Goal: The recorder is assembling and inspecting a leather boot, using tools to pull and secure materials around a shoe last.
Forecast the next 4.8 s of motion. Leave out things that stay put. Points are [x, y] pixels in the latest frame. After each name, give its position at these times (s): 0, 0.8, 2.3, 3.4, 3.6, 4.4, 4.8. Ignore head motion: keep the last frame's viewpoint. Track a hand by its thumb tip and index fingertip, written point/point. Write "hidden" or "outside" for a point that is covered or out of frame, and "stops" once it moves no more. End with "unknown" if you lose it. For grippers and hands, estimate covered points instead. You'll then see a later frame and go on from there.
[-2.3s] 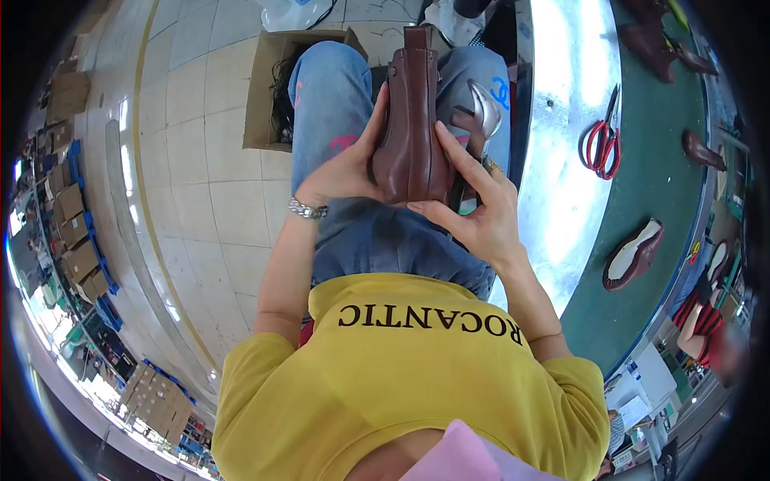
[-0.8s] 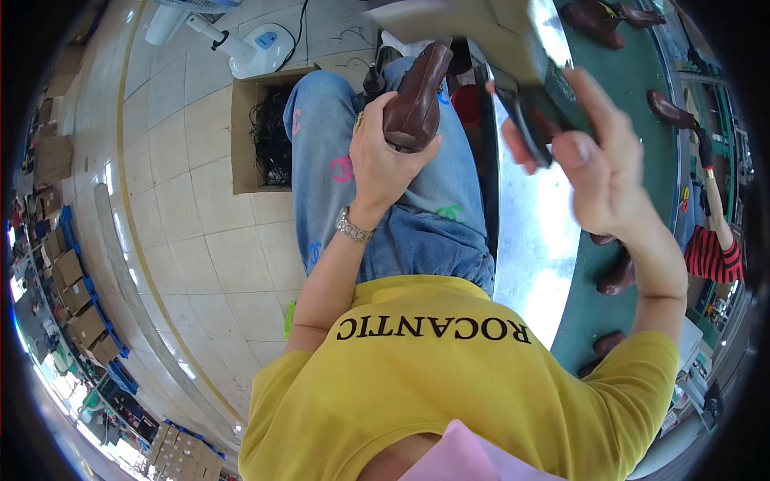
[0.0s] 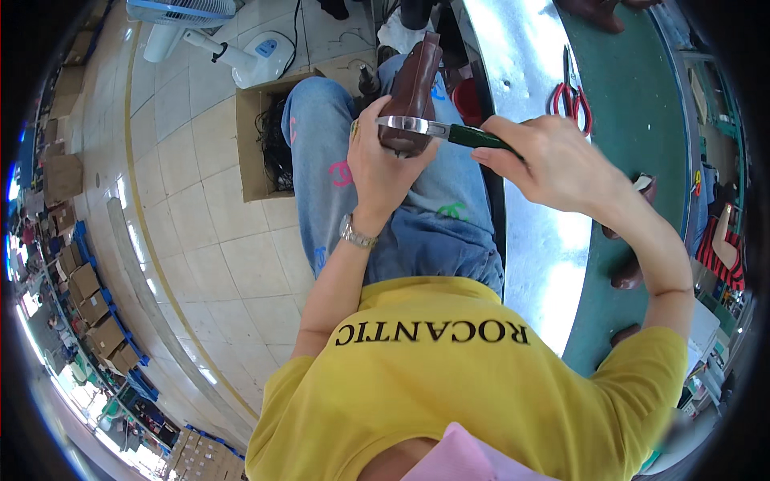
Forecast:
brown leather boot on a last: [410, 96] [379, 125] [373, 161] [377, 163] [376, 151] [284, 93] [241, 99]
green-handled lasting pliers: [450, 132] [523, 105] [504, 127] stops
left hand: [433, 141]/[389, 99] [421, 171]/[361, 134] [411, 217]/[354, 162] [411, 236]/[363, 171] [415, 219]/[359, 160] [336, 151]/[249, 75] [297, 140]/[214, 92]
right hand: [495, 159]/[487, 130] [528, 139]/[537, 122] [388, 186]/[363, 151] [392, 197]/[376, 109] [388, 178]/[372, 94] [351, 138]/[309, 49] [287, 192]/[250, 82]

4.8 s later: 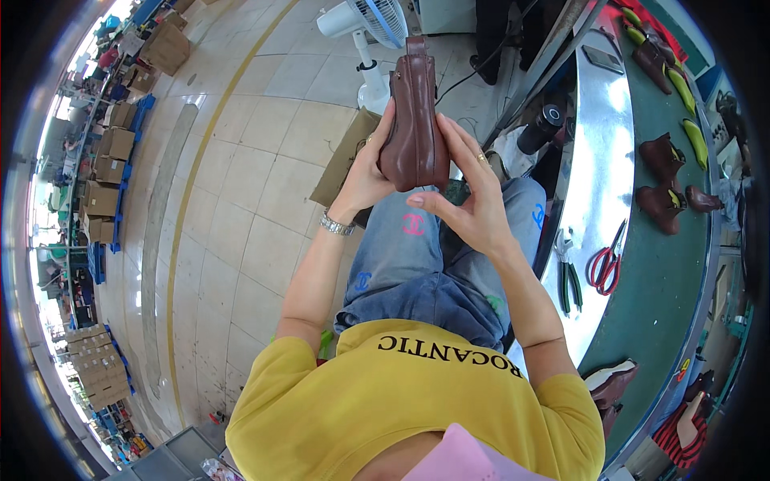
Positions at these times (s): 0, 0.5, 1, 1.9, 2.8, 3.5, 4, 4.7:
brown leather boot on a last: [414, 123] [414, 133] [457, 219] [488, 225] [487, 224] [485, 232] [488, 231] [492, 230]
green-handled lasting pliers: [565, 267] [565, 267] [558, 271] [523, 204] [525, 190] [520, 198] [529, 191] [540, 154]
black cord: hidden [393, 181] [476, 169] [487, 185] [487, 185] [495, 191] [496, 190] [507, 188]
left hand: [417, 179]/[389, 101] [406, 205]/[397, 143] [484, 189]/[475, 188] [489, 157]/[495, 148] [488, 162]/[490, 137] [490, 158]/[497, 148] [499, 148]/[507, 151] [498, 156]/[501, 149]
right hand: [411, 206]/[440, 119] [463, 202]/[479, 136] [553, 281]/[571, 267] [532, 222]/[515, 203] [535, 210]/[527, 184] [518, 215]/[522, 183] [532, 210]/[534, 183] [554, 190]/[551, 140]

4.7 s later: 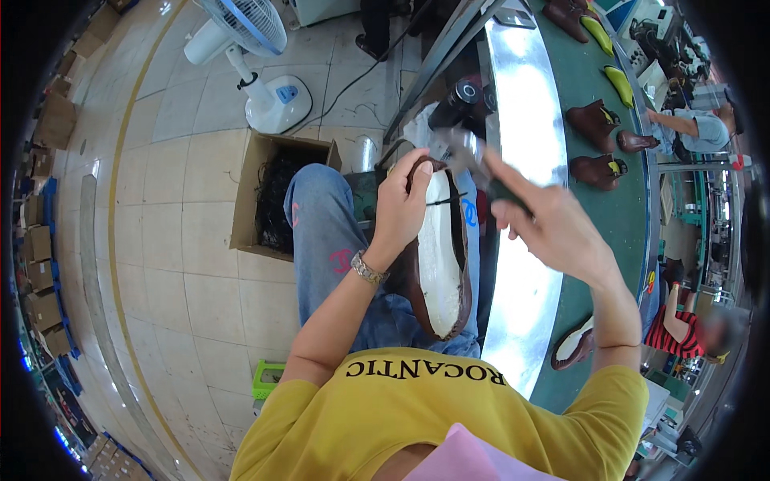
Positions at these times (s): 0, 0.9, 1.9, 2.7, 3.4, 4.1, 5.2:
brown leather boot on a last: [437, 249] [434, 245] [432, 243] [435, 248] [448, 250] [466, 227] [473, 168]
green-handled lasting pliers: [484, 173] [460, 162] [520, 257] [520, 257] [520, 257] hidden [529, 230]
red-handled scissors: [562, 227] [562, 227] [551, 232] [479, 274] [552, 231] [559, 245] [559, 245]
black cord: [444, 201] [437, 195] [432, 188] [428, 193] [421, 193] [215, 212] hidden
left hand: [428, 168]/[429, 156] [417, 172]/[419, 147] [419, 195]/[414, 192] [421, 202]/[419, 197] [417, 183]/[407, 179] [154, 350]/[135, 322] [475, 129]/[456, 124]
right hand: [504, 210]/[494, 151] [474, 203]/[459, 145] [544, 250]/[549, 247] [512, 265]/[468, 302] [552, 242]/[564, 232] [488, 267]/[509, 223] [533, 229]/[528, 212]

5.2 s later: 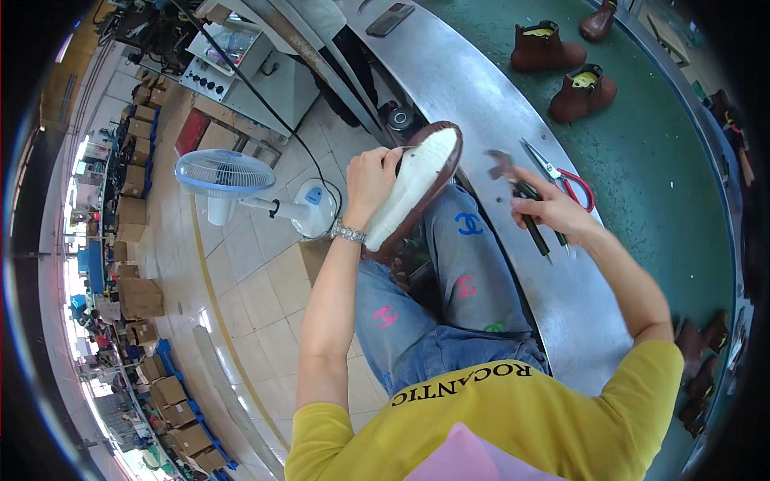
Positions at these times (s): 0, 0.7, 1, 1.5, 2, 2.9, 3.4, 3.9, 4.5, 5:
brown leather boot on a last: [411, 190] [425, 202] [415, 203] [401, 202] [394, 210] [389, 207] [384, 202] [369, 259] [364, 294] [356, 302]
green-handled lasting pliers: [521, 195] [462, 195] [427, 127] [455, 137] [449, 155] [421, 189] [391, 201] [464, 176] [417, 286] [353, 235]
left hand: [400, 154]/[390, 160] [439, 226]/[417, 182] [442, 220]/[422, 182] [437, 214]/[421, 180] [438, 213]/[422, 182] [413, 226]/[399, 197] [405, 245]/[357, 196] [383, 255]/[321, 198] [375, 277]/[395, 252] [387, 260]/[387, 229]
right hand: [518, 194]/[514, 176] [478, 212]/[465, 176] [450, 152]/[426, 108] [461, 160]/[451, 125] [462, 171]/[444, 135] [447, 206]/[414, 169] [416, 216]/[388, 173] [478, 214]/[465, 173] [450, 281]/[397, 278] [390, 257]/[341, 248]

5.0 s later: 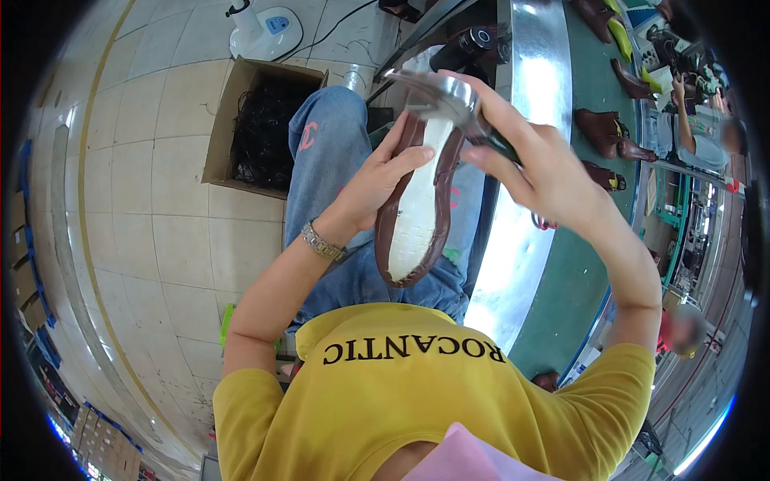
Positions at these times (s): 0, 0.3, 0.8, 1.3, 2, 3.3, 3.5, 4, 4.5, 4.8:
brown leather boot on a last: [421, 186] [413, 182] [414, 182] [417, 183] [433, 183] [444, 183] [450, 184] [449, 183] [452, 177] [473, 130]
green-handled lasting pliers: [467, 114] [446, 126] [425, 151] [418, 179] [498, 146] [483, 149] [499, 120] [451, 128] [467, 122] [493, 153]
left hand: [429, 153]/[420, 118] [422, 154]/[414, 118] [399, 180]/[396, 153] [393, 192]/[392, 171] [415, 97]/[412, 82] [424, 100]/[435, 93] [437, 118]/[428, 89] [454, 188]/[435, 94] [428, 191]/[433, 88] [448, 144]/[426, 91]
right hand: [475, 164]/[441, 112] [454, 158]/[438, 98] [452, 187]/[420, 134] [452, 209]/[418, 153] [503, 173]/[494, 130] [494, 179]/[483, 133] [517, 156]/[502, 94] [479, 160]/[451, 110] [484, 163]/[472, 101] [536, 181]/[495, 132]

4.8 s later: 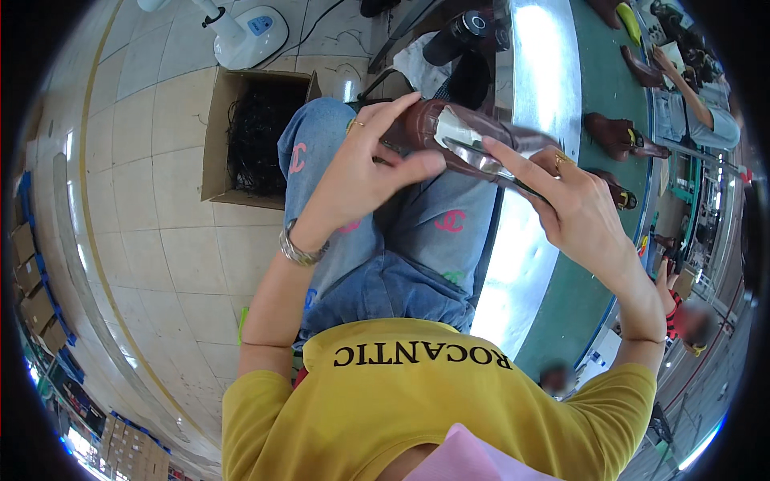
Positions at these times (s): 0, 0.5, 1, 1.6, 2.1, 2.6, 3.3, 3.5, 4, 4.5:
brown leather boot on a last: [469, 139] [476, 116] [478, 116] [482, 117] stops
green-handled lasting pliers: [493, 166] [476, 140] [502, 158] [504, 157] [507, 157] [506, 165] [489, 161] [490, 164] [504, 153] [487, 151]
left hand: [441, 161]/[414, 95] [411, 111]/[426, 100] [418, 122]/[430, 109] [430, 133]/[432, 114] [425, 126]/[426, 110] [423, 123]/[428, 106] [423, 124]/[430, 107] [417, 125]/[425, 107] [426, 129]/[428, 106] [427, 133]/[424, 110]
right hand: [542, 193]/[494, 144] [547, 151]/[477, 126] [516, 191]/[492, 127] [542, 194]/[493, 130] [544, 179]/[498, 130] [526, 195]/[495, 145] [532, 170]/[483, 133] [541, 178]/[485, 137] [522, 182]/[488, 123] [551, 176]/[490, 127]

